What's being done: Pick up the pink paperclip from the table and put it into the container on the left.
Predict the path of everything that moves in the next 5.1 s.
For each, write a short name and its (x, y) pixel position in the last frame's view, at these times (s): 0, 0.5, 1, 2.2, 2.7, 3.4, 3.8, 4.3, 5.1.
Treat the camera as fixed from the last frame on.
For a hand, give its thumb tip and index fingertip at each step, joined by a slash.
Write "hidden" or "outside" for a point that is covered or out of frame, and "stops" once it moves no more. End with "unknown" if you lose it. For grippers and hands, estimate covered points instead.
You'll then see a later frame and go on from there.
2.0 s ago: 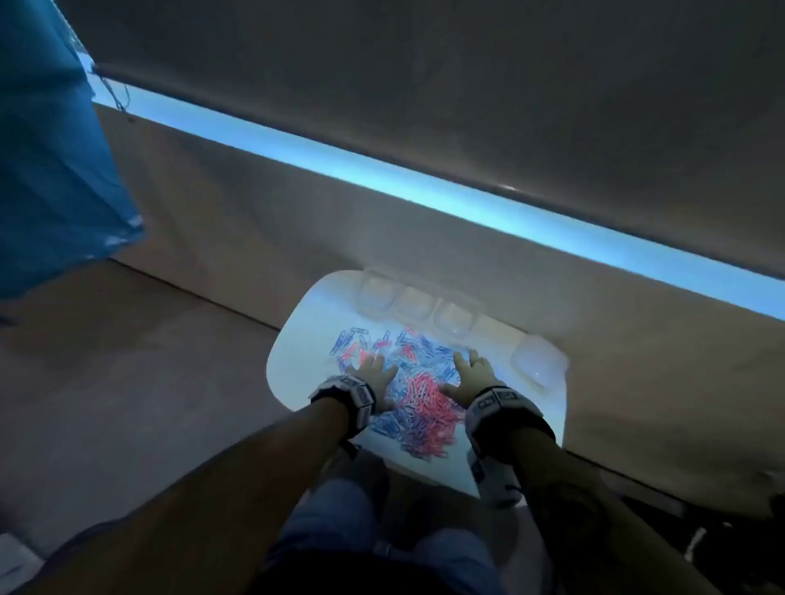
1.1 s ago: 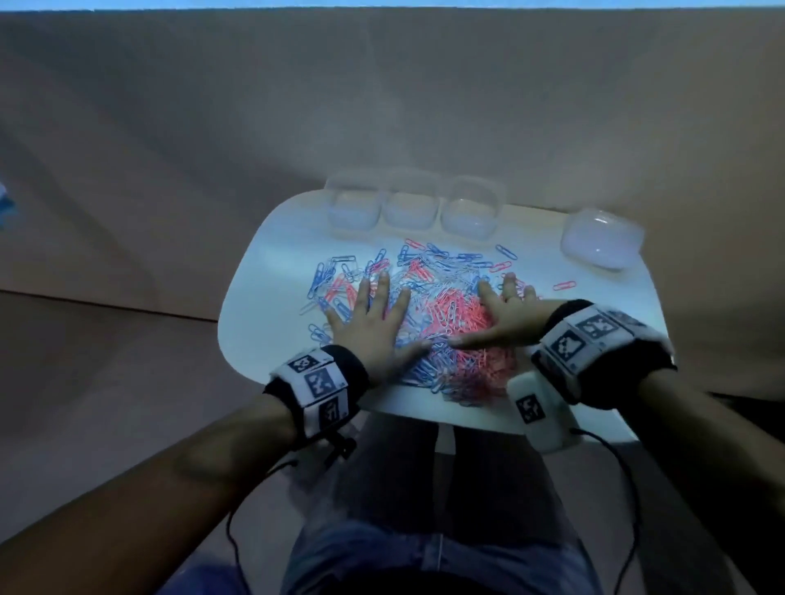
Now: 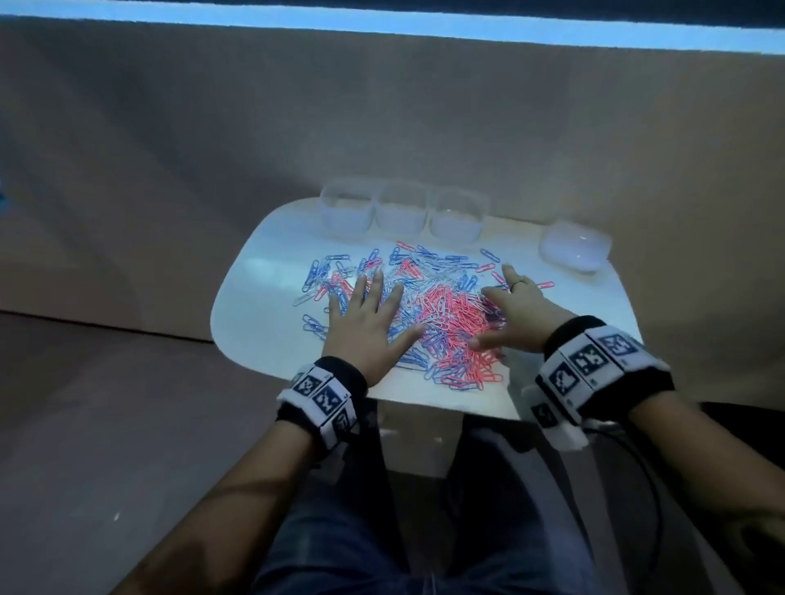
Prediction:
bunch of pink paperclips: (469, 321) (474, 314) (473, 301) (412, 308) (362, 311) (388, 326) (408, 326) (429, 306) (414, 312)
left hand: (422, 324)/(399, 278) (414, 316)/(394, 278) (413, 318)/(391, 278) (387, 273)/(425, 256) (343, 280)/(369, 257) (364, 296)/(399, 276) (386, 296)/(421, 278) (409, 268)/(442, 261) (396, 281)/(427, 266)
right hand: (465, 347)/(484, 307) (460, 320)/(472, 298) (469, 294)/(475, 295) (515, 283)/(515, 273) (483, 342)/(503, 316) (508, 313)/(509, 302) (509, 278)/(511, 278) (446, 279)/(444, 279) (428, 274)/(428, 257)

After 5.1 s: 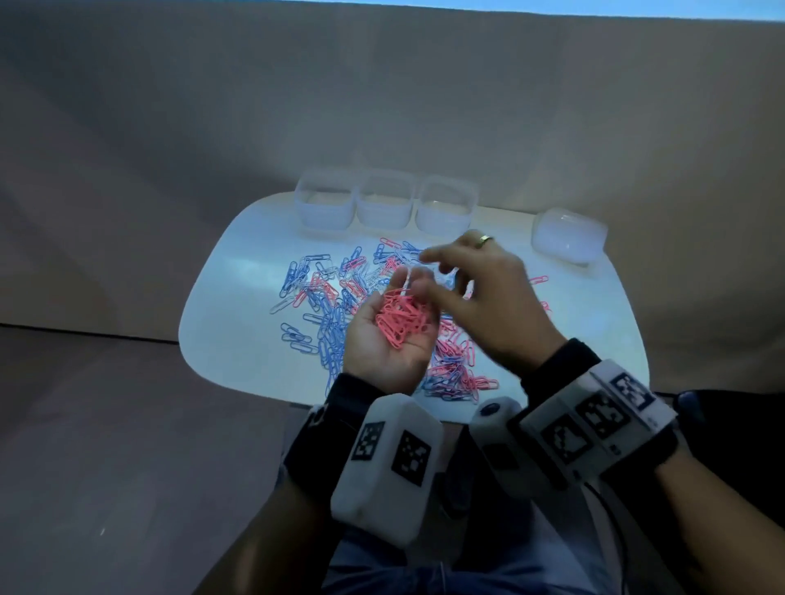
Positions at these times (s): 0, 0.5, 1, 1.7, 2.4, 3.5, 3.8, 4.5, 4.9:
clear plastic container: (445, 206) (442, 205) (453, 290) (302, 260) (230, 263) (229, 254) stops
bunch of pink paperclips: (401, 318) (349, 295) (330, 287) (305, 276) (235, 267) stops
left hand: (381, 285)/(413, 269) (350, 254)/(354, 268) (495, 237)/(487, 257) (265, 265)/(263, 261) (217, 242)/(190, 269) (309, 306)/(306, 307) (302, 305)/(304, 304) (320, 302)/(314, 307) (363, 244)/(355, 249)
right hand: (414, 279)/(414, 259) (470, 208)/(466, 223) (480, 300)/(476, 314) (383, 290)/(401, 223) (389, 288)/(387, 260) (407, 281)/(420, 269) (399, 233)/(400, 238) (401, 270)/(400, 269) (474, 220)/(482, 223)

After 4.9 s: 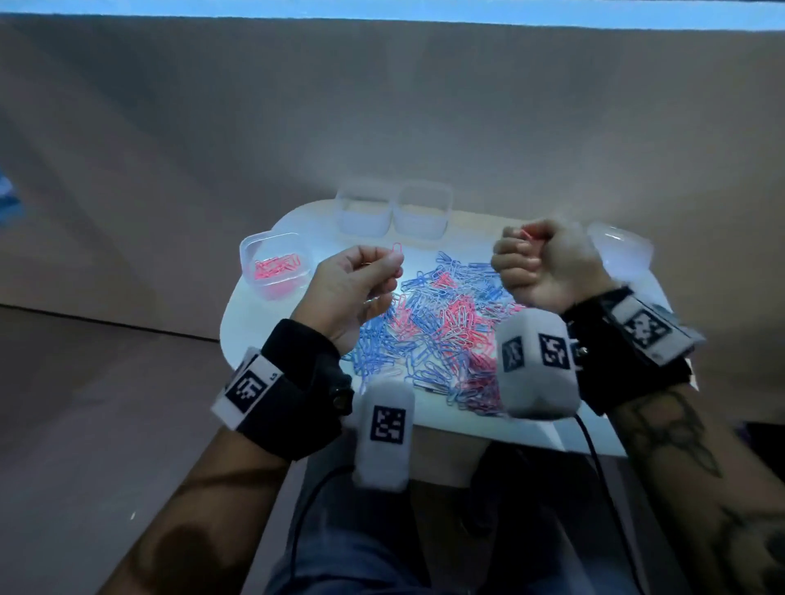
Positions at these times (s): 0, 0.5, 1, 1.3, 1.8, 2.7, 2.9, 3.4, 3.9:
bunch of pink paperclips: (526, 236) (545, 313) hidden hidden hidden (471, 330) (461, 336) (493, 326) (482, 322)
left hand: (403, 253)/(396, 257) (521, 305)/(518, 301) (485, 354)/(474, 350) (381, 296)/(372, 287) (385, 294)/(382, 284) (449, 285)/(442, 285) (486, 290)/(466, 300) (394, 307)/(387, 288) (394, 290)/(391, 284)
right hand: (519, 233)/(526, 235) (526, 309)/(530, 317) (470, 316)/(465, 345) (496, 317)/(483, 324) (525, 316)/(486, 315) (479, 281)/(453, 300) (478, 282)/(443, 303) (505, 284)/(483, 303) (492, 280)/(471, 297)

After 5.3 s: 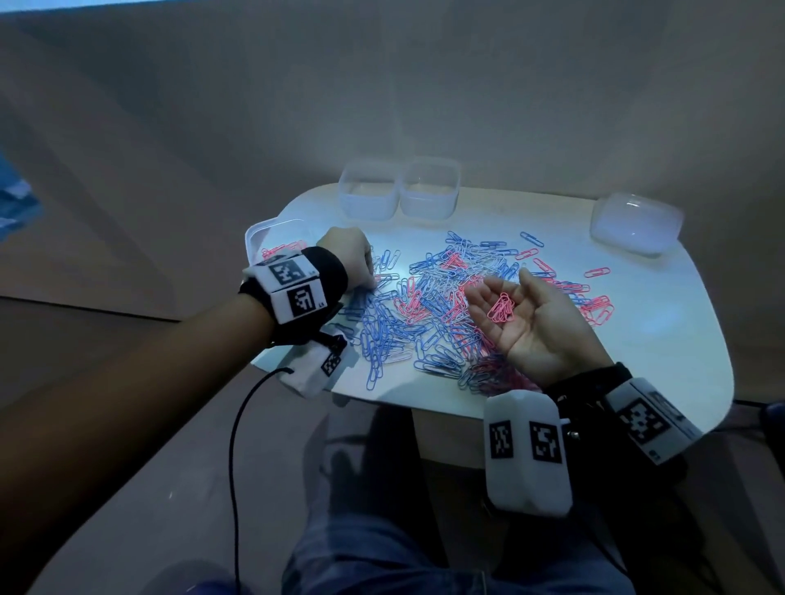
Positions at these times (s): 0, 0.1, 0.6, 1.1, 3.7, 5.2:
left hand: (375, 283)/(367, 277) (371, 281)/(367, 277) (402, 279)/(398, 268) (418, 293)/(415, 282) (341, 307)/(330, 308) (380, 294)/(385, 295)
right hand: (518, 265)/(488, 278) (520, 266)/(488, 279) (531, 271)/(503, 283) (533, 271)/(504, 285) (395, 259)/(412, 254) (413, 282)/(416, 281)

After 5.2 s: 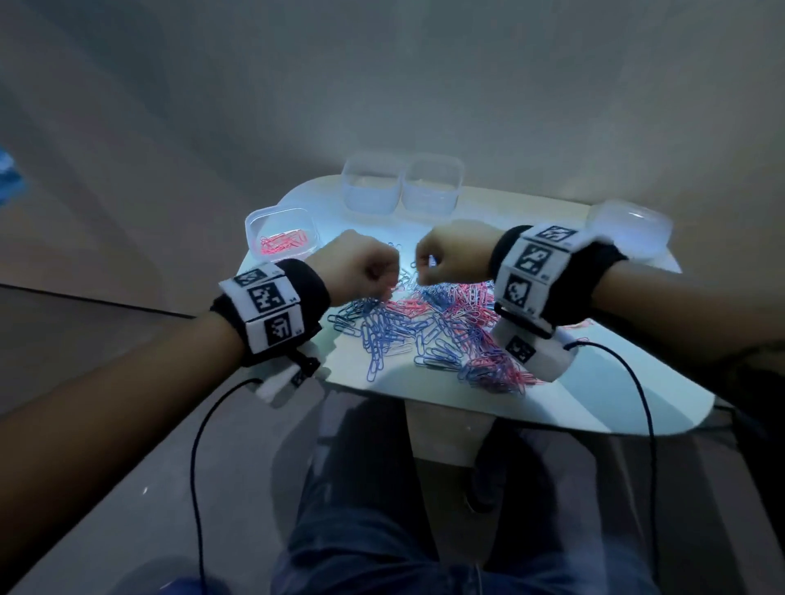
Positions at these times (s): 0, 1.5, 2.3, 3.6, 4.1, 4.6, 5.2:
bunch of pink paperclips: hidden (473, 251) (470, 267) (483, 296) (526, 295) (531, 299) (500, 311)
left hand: (382, 287)/(387, 288) (398, 262)/(387, 253) (470, 276)/(469, 270) (395, 270)/(388, 280) (429, 305)/(422, 298) (415, 298)/(415, 300) (446, 272)/(431, 284)
right hand: (416, 276)/(418, 275) (473, 230)/(466, 242) (463, 252)/(455, 255) (489, 254)/(465, 260) (537, 257)/(512, 254) (545, 264)/(519, 259) (513, 271)/(485, 269)

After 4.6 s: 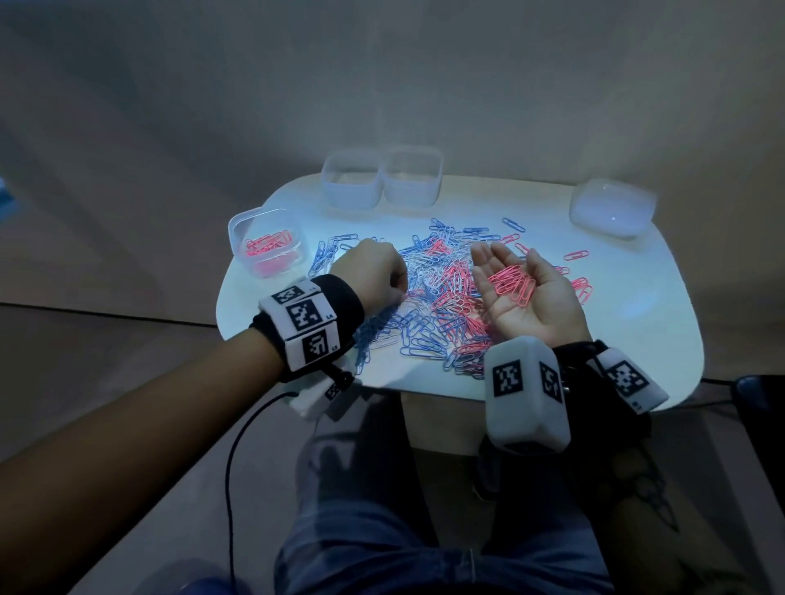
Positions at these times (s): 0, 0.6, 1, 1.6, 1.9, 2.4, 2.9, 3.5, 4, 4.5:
clear plastic container: (266, 240) (266, 240) (266, 240) (266, 240) (266, 240) (266, 240) (266, 240) (276, 225) (398, 254) (318, 216)
bunch of pink paperclips: (267, 244) (267, 244) (267, 244) (267, 244) (267, 244) (267, 244) (273, 240) (280, 235) (403, 266) (329, 234)
bunch of pink paperclips: (512, 283) (481, 297) (488, 295) (507, 285) (498, 290) (463, 297) (517, 304) (458, 279) (403, 255) (329, 229)
left hand: (399, 290)/(400, 292) (426, 262)/(410, 275) (400, 236)/(368, 251) (370, 286)/(371, 285) (370, 281)/(368, 262) (399, 251)/(407, 249) (399, 217)/(392, 196) (299, 268)/(264, 197) (417, 290)/(382, 184) (351, 263)/(305, 180)
right hand: (524, 248)/(497, 244) (493, 256)/(462, 256) (503, 258)/(470, 254) (524, 250)/(487, 243) (512, 252)/(477, 246) (476, 257)/(439, 258) (496, 249)/(504, 266) (442, 231)/(461, 253) (368, 242)/(361, 234) (432, 152)/(418, 150)

